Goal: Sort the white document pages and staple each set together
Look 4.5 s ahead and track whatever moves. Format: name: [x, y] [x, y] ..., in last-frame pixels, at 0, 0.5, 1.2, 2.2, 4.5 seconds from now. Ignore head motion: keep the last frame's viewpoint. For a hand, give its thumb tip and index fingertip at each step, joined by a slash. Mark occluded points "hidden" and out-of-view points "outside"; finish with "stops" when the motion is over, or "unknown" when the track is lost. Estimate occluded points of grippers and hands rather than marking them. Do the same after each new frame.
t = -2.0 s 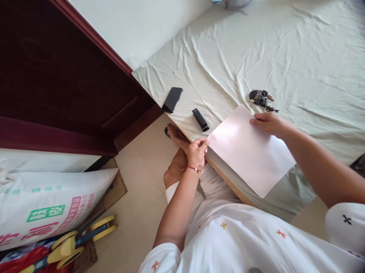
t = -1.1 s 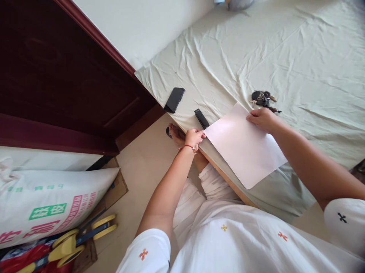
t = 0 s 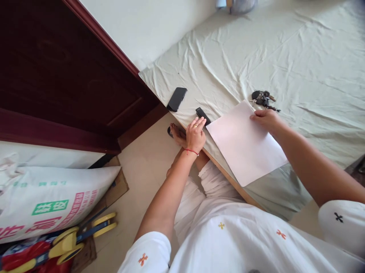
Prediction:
stack of printed white document pages: [246, 143] [237, 151] [222, 166] [243, 154] [230, 135]
blank white paper sheet: [246, 143] [237, 151] [222, 166] [244, 155] hidden
left hand: [201, 132]/[209, 121] [221, 157]/[228, 147] [197, 158]/[200, 154] [203, 131]/[207, 139] [207, 131]/[208, 130]

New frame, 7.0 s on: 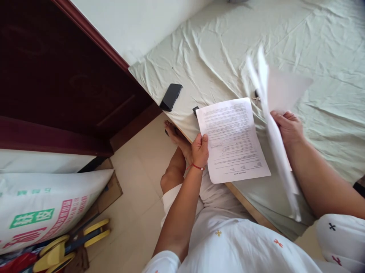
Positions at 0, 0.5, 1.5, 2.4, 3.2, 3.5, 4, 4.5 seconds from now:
stack of printed white document pages: [232, 140] [231, 146] [231, 147] [232, 149] [232, 149] [232, 149] [233, 145] [231, 146]
blank white paper sheet: [278, 114] [245, 130] [246, 130] [247, 131] [247, 130] [246, 131] stops
left hand: [206, 134]/[210, 137] [204, 134]/[208, 136] [208, 137]/[210, 136] [209, 141]/[213, 135] [211, 142]/[213, 134] [211, 141]/[213, 134] [209, 136]/[212, 133] [207, 135]/[209, 137]
right hand: [269, 113]/[269, 115] [256, 121]/[258, 117] [257, 120]/[258, 117] [256, 120]/[257, 118] [256, 120]/[256, 118] [256, 121]/[258, 119] [257, 121]/[257, 122] [255, 122]/[256, 117]

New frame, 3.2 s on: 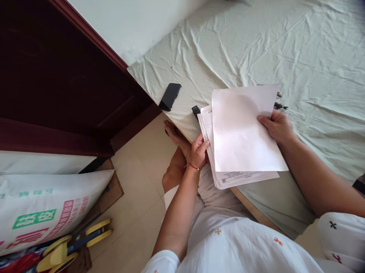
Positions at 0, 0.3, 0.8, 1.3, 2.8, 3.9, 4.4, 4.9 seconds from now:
blank white paper sheet: [246, 129] [245, 130] [243, 132] [243, 130] [300, 90] [245, 125] [249, 120] [265, 115]
left hand: [210, 141]/[212, 133] [210, 140]/[213, 133] [208, 136]/[212, 132] stops
right hand: [256, 119]/[256, 117] [256, 119]/[257, 118] [257, 119]/[257, 120] [254, 121]/[256, 116] [281, 106]/[279, 105] [256, 120]/[260, 114] [263, 115]/[266, 115] [282, 105]/[276, 104]

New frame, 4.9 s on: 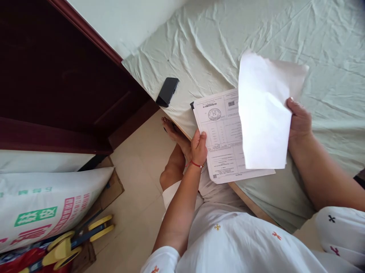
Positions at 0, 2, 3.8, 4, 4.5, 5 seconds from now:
blank white paper sheet: [266, 110] hidden [235, 134] [236, 134] [237, 133] [239, 130]

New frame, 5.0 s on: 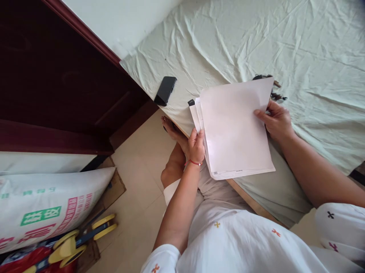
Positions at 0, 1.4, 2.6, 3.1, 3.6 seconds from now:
stack of printed white document pages: [233, 135] [234, 137] [231, 141] [229, 143] [230, 137]
blank white paper sheet: [237, 127] hidden [244, 118] [256, 101] [288, 85]
left hand: [202, 130]/[205, 127] [208, 137]/[207, 128] [206, 130]/[206, 129] stops

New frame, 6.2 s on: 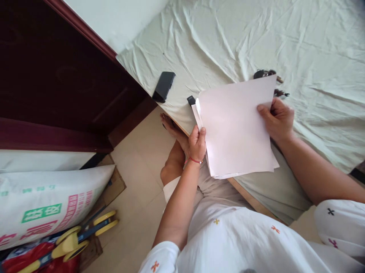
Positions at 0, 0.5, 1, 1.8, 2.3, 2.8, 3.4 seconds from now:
stack of printed white document pages: [235, 133] [235, 133] [237, 134] [240, 149] [243, 158] [247, 165] [250, 167]
blank white paper sheet: [237, 127] [236, 127] [239, 137] [240, 149] [243, 158] [247, 165] [250, 167]
left hand: [205, 127]/[206, 132] [206, 128]/[207, 130] [206, 131]/[207, 128] [211, 145]/[213, 140] [211, 136]/[213, 133] [219, 137]/[218, 132] [226, 139]/[225, 144]
right hand: [257, 107]/[263, 112] [256, 106]/[257, 107] [257, 105]/[256, 100] [254, 113]/[251, 114] [254, 125]/[252, 121] [214, 126]/[206, 125] [206, 133]/[208, 135]

